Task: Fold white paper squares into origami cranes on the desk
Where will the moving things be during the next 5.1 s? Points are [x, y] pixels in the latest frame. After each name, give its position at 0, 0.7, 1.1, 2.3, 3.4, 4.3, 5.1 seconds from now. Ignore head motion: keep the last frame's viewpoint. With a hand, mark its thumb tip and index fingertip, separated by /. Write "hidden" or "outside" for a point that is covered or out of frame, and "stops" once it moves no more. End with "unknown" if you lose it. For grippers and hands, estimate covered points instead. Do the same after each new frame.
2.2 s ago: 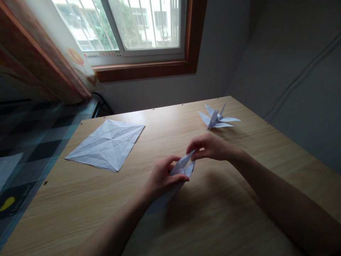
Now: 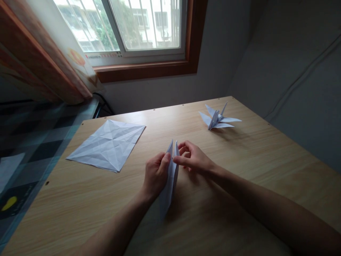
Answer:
white origami paper crane: [171, 176] [175, 170] [169, 160] [176, 160] [179, 160] [177, 161] [172, 150]
left hand: [169, 155]/[168, 168] [181, 161]/[180, 162] [172, 154]/[171, 158] [171, 154]/[168, 149] [173, 164]/[174, 153] [175, 159]/[169, 163] [176, 157]/[174, 158]
right hand: [173, 159]/[178, 151] [177, 153]/[181, 147] [172, 166]/[177, 154] [179, 157]/[181, 147] [187, 158]/[180, 153] [178, 158]/[182, 158] [174, 164]/[175, 157]

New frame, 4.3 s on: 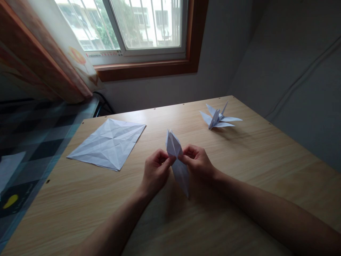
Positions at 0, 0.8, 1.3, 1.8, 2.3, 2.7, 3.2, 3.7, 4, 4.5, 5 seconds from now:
white origami paper crane: [177, 160] [172, 149] [170, 160] [173, 148] [176, 145] [175, 144] [169, 146] [173, 146] [176, 149] [175, 159] [175, 161]
left hand: [175, 157]/[170, 162] [176, 156]/[174, 157] [167, 151]/[161, 140] [167, 158]/[172, 154] [175, 158]/[170, 159] [173, 156]/[171, 155] [177, 159]/[173, 152] [174, 156]/[168, 153] [175, 157]/[168, 158] [177, 163]/[178, 165] [175, 163]/[177, 168]
right hand: [178, 157]/[182, 157] [174, 163]/[175, 156] [179, 163]/[172, 156] [177, 161]/[174, 158] [178, 157]/[182, 143] [178, 156]/[176, 150] [173, 168]/[174, 156] [179, 157]/[183, 150] [179, 156]/[181, 157] [179, 167]/[180, 165] [181, 163]/[181, 166]

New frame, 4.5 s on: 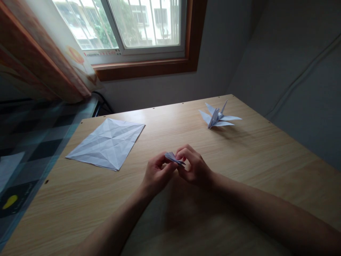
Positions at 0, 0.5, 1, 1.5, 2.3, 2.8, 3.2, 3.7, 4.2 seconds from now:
left hand: [176, 163]/[177, 165] [174, 163]/[176, 167] [175, 164]/[174, 166] [173, 159]/[179, 161] [172, 156]/[171, 158] [178, 159]/[176, 162] stops
right hand: [179, 167]/[179, 164] [180, 162]/[180, 165] [178, 164]/[181, 168] [177, 164]/[179, 160] [179, 158]/[178, 160] [182, 156]/[182, 147] [183, 157]/[181, 149] [182, 159]/[184, 153] [184, 159]/[184, 161]

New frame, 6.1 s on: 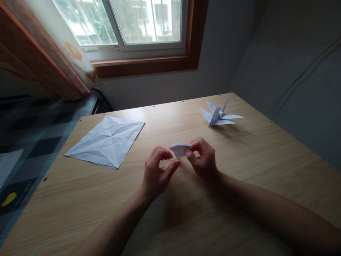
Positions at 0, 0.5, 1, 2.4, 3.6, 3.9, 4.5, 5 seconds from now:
white origami paper crane: [180, 149] [176, 154] [177, 153] [179, 144] [196, 121] [201, 119] stops
left hand: [177, 160]/[171, 159] [182, 168]/[179, 166] [179, 164]/[182, 166] [160, 148]/[161, 153] [158, 144]/[157, 149] [159, 145]/[157, 149] [160, 147]/[159, 149] [143, 146]/[132, 136]
right hand: [185, 150]/[190, 154] [179, 168]/[182, 162] [181, 166]/[182, 161] [200, 136]/[200, 139] [211, 124]/[213, 127] [217, 122]/[220, 126] [204, 131]/[211, 134] [202, 132]/[207, 133]

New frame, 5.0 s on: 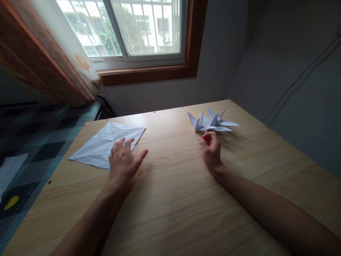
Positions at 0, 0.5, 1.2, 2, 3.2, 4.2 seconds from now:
creased white paper square: [109, 143] [111, 141] [111, 138] [179, 158] [184, 163] [183, 163]
left hand: [144, 150]/[134, 140] [133, 150]/[127, 152] [125, 157]/[130, 150] [164, 177]/[166, 182] [165, 169]/[155, 147] [171, 161]/[158, 144]
right hand: [200, 137]/[205, 138] [199, 138]/[202, 139] [198, 138]/[202, 139] [206, 134]/[210, 135] [194, 171]/[195, 145] [198, 159]/[195, 150]

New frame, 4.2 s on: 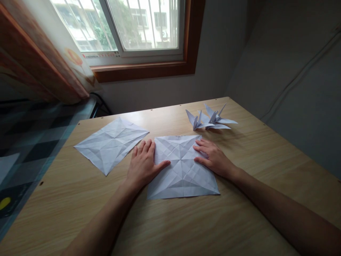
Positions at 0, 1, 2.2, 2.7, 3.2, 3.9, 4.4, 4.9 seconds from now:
creased white paper square: [180, 163] [186, 146] [173, 156] [171, 157] [172, 158] [170, 156] [168, 155] [165, 154]
left hand: [168, 160]/[155, 143] [161, 153]/[147, 132] [152, 164]/[151, 156] [173, 178]/[174, 156] [169, 175]/[171, 156] [169, 174]/[170, 176] [169, 175]/[175, 168] [168, 173]/[174, 170]
right hand: [195, 158]/[193, 149] [207, 144]/[208, 142] [199, 153]/[208, 161] [186, 182]/[178, 162] [195, 170]/[190, 172] [188, 173]/[179, 165] [189, 161]/[184, 148] [193, 167]/[186, 167]

